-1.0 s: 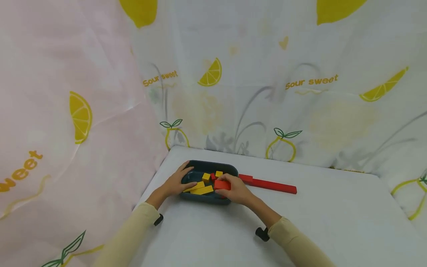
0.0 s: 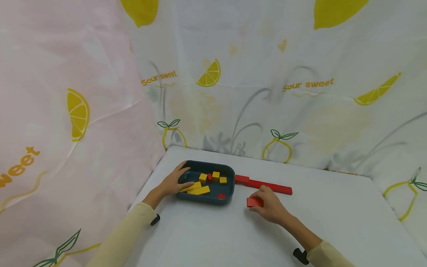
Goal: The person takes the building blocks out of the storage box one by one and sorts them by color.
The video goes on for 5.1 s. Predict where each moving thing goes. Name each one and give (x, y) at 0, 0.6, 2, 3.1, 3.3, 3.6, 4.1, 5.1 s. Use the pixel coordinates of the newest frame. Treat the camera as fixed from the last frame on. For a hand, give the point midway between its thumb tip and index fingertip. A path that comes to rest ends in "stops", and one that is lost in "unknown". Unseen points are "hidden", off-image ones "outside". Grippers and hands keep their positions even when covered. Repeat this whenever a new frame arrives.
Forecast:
red rectangular block: (255, 202) (268, 202) (299, 197) (304, 194) (303, 195) (302, 195) (301, 194) (299, 191)
right hand: (245, 204) (259, 205) (291, 199) (298, 196) (297, 198) (296, 198) (295, 196) (293, 193)

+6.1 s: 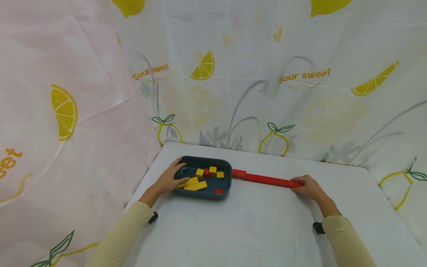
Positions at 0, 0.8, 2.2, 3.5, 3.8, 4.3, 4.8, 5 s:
right hand: (289, 186) (289, 187) (288, 177) (203, 177) (199, 173) stops

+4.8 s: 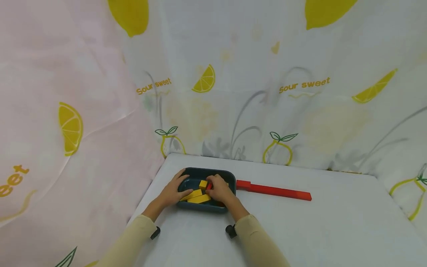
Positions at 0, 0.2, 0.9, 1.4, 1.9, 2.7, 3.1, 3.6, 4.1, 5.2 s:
small red cube: (209, 186) (208, 185) (207, 184) (208, 180) (209, 178) (247, 182) (279, 187) (301, 187) (316, 191) (318, 197)
right hand: (201, 187) (202, 185) (202, 187) (201, 180) (202, 179) (240, 184) (272, 189) (296, 190) (311, 194) (314, 199)

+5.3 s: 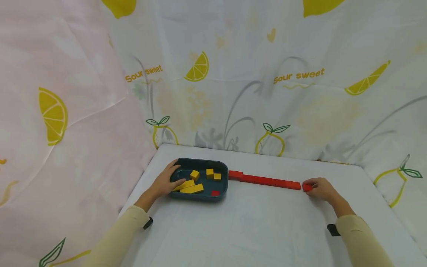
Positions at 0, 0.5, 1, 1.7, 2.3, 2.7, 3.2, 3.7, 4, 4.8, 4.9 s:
right hand: (303, 190) (301, 188) (300, 188) (300, 188) (300, 187) (300, 187) (301, 187) (301, 186) (303, 183) (273, 171) (268, 172)

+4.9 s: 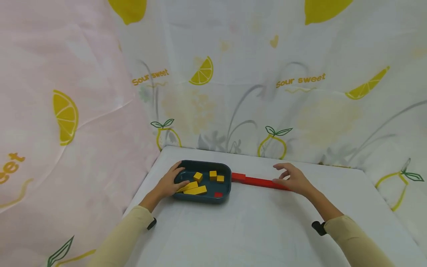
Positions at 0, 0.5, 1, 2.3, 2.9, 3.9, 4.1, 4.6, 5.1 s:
small red cube: (218, 195) (218, 195) (218, 195) (215, 194) (212, 191) (210, 188) stops
right hand: (270, 174) (242, 186) (221, 187) (211, 195) (207, 194) (205, 192) (205, 190) (202, 192) (202, 188)

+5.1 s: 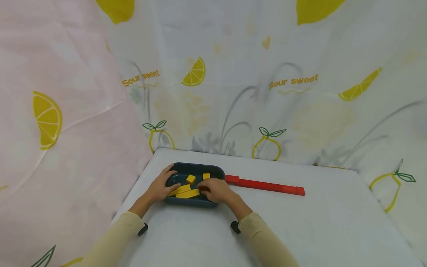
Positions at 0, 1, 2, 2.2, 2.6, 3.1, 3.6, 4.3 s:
small red cube: (204, 191) (207, 179) (261, 177) (274, 177) (296, 180) (311, 183) (312, 190) (308, 191)
right hand: (194, 191) (201, 180) (255, 179) (269, 179) (292, 181) (306, 186) (308, 193) (306, 193)

